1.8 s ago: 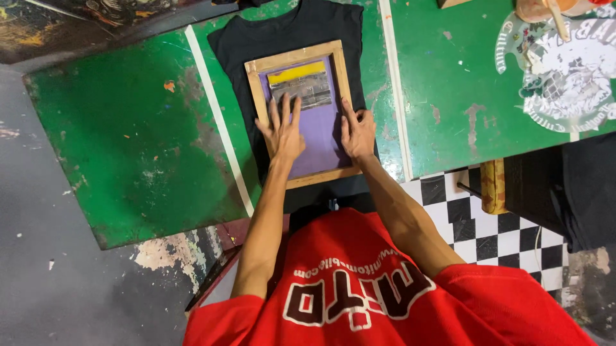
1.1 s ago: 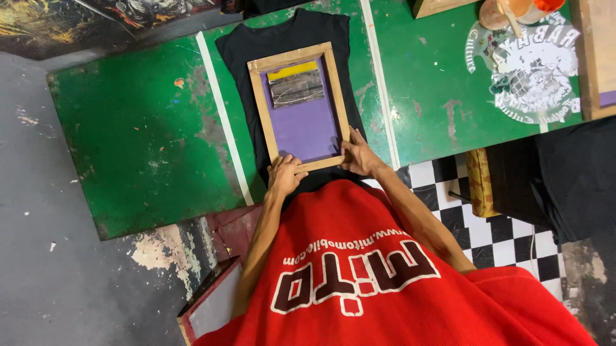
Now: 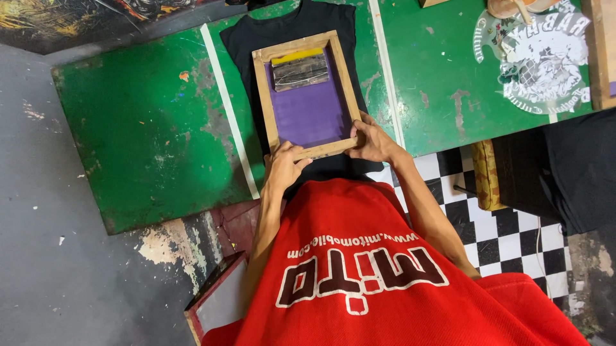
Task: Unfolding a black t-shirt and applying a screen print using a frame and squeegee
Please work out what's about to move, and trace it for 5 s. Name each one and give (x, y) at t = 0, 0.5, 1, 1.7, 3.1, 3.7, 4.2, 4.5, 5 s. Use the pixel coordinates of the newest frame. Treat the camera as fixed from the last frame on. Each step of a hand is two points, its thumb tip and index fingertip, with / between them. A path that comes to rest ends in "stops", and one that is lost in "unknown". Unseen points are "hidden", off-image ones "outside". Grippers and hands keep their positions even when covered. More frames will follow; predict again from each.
squeegee with yellow blade: (299, 69) (299, 69) (299, 69) (298, 71) (303, 93) (302, 77) (313, 128) (305, 100) (306, 101)
left hand: (311, 162)/(302, 149) (313, 166)/(306, 153) (311, 145)/(305, 134) (301, 93)/(308, 65) (305, 112)/(312, 87) (301, 99)/(310, 72) (311, 141)/(319, 117) (305, 122)/(311, 94) (307, 117)/(313, 94)
right hand: (348, 155)/(353, 136) (349, 160)/(351, 142) (338, 144)/(346, 120) (342, 98)/(342, 86) stops

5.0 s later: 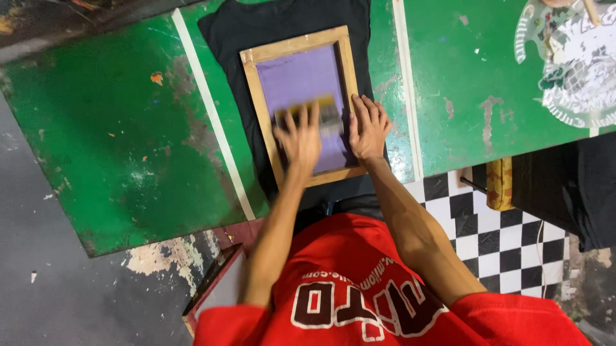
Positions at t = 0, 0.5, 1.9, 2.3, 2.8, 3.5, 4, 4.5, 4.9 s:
small wooden screen frame with purple mesh: (303, 108) (303, 105) (306, 112) (304, 114) (307, 115) (310, 125) (310, 121) (307, 113) (308, 111)
squeegee with yellow blade: (307, 118) (304, 106) (302, 85) stops
left hand: (307, 128)/(315, 102) (308, 128)/(314, 95) (298, 121)/(311, 77) (321, 184)/(307, 164) (318, 191)/(306, 179) (316, 194)/(301, 180) (317, 193)/(303, 180) (316, 189)/(306, 178) (305, 147)/(303, 132)
right hand: (349, 113)/(352, 95) (349, 113)/(352, 96) (353, 116)/(354, 98) (339, 174)/(351, 142) (357, 183)/(358, 165) (355, 190)/(363, 169) (356, 190)/(364, 169) (352, 185)/(357, 167) (345, 152)/(359, 127)

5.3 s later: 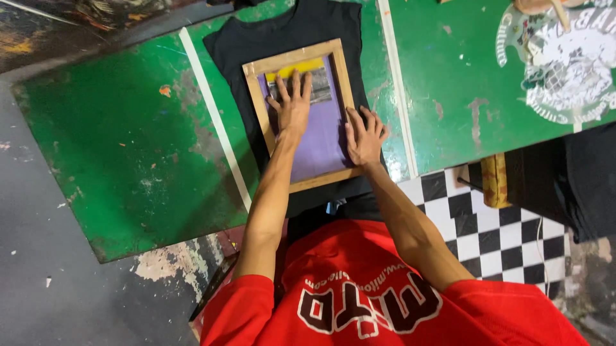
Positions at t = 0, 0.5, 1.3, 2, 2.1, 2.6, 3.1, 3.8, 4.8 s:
squeegee with yellow blade: (297, 84) (298, 83) (300, 93) (315, 160) (310, 143) (300, 106) (307, 133) (315, 166) (315, 170)
left hand: (293, 108)/(307, 77) (298, 101)/(306, 73) (301, 112)/(308, 83) (317, 175)/(319, 146) (314, 162)/(317, 131) (303, 124)/(310, 95) (308, 153)/(314, 123) (317, 180)/(323, 154) (317, 184)/(324, 157)

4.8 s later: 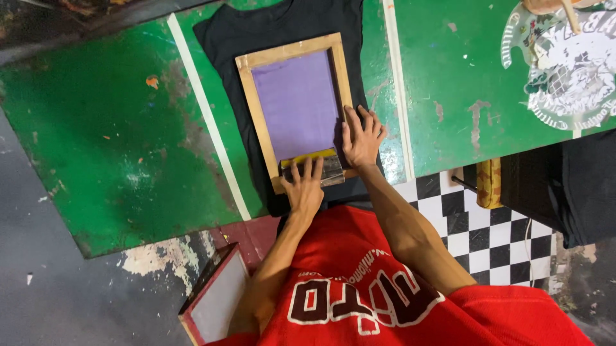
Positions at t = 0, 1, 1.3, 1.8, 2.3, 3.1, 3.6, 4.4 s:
small wooden screen frame with purple mesh: (297, 111) (301, 114) (300, 116) (304, 116) (307, 120) (307, 122) (302, 119) (322, 116)
squeegee with yellow blade: (311, 169) (300, 85) stops
left hand: (313, 183)/(321, 155) (311, 150)/(307, 125) (324, 190)/(310, 172) (316, 186)/(310, 175) (316, 193)/(313, 179) (317, 201)/(305, 190) (315, 190)/(304, 179) (288, 143)/(278, 142)
right hand: (344, 123)/(347, 107) (346, 125)/(350, 107) (338, 181)/(349, 145) (351, 182)/(353, 167) (347, 189)/(359, 169) (348, 186)/(361, 167) (340, 186)/(350, 165) (365, 130)/(375, 122)

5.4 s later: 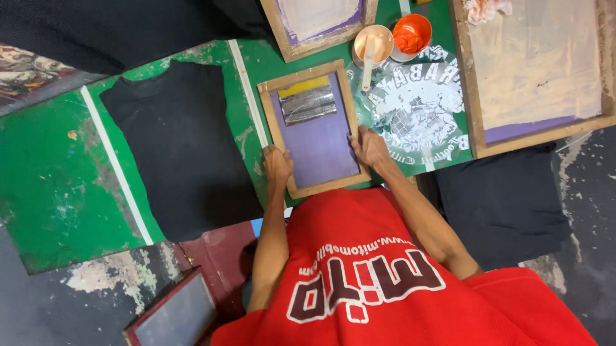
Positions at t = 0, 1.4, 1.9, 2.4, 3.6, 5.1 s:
black t-shirt with white lettering: (183, 149) (183, 149) (183, 146) (180, 190) (566, 291) (499, 203)
pile of black t-shirts: (501, 207) (501, 207) (501, 207) (501, 207) (501, 207) (490, 230)
left hand: (288, 150)/(275, 148) (167, 180)/(167, 177) (170, 179)/(155, 174) (142, 194)/(140, 191) (568, 206)/(565, 200) (477, 210)/(463, 204)
right hand: (350, 136)/(359, 131) (215, 162)/(224, 166) (223, 161)/(240, 155) (230, 183)/(233, 182) outside (525, 232)/(522, 223)

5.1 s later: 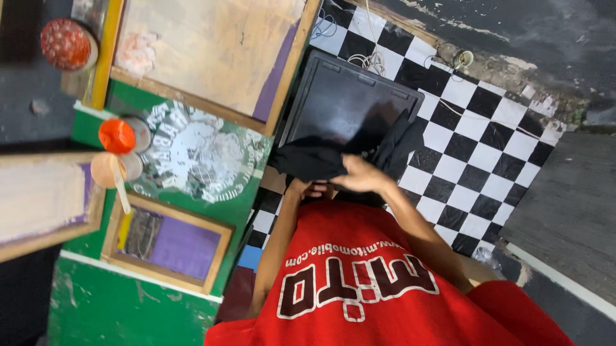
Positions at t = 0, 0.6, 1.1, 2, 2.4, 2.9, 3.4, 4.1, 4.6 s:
black t-shirt with white lettering: (313, 159) (324, 230) (262, 324) outside outside outside outside outside outside
pile of black t-shirts: (351, 163) (316, 205) (255, 271) outside outside outside stops
left hand: (321, 167)/(318, 166) (298, 216)/(299, 211) (231, 310)/(239, 299) outside outside outside outside outside outside
right hand: (330, 177)/(326, 168) outside/(299, 337) outside outside outside outside outside outside outside/(126, 338)

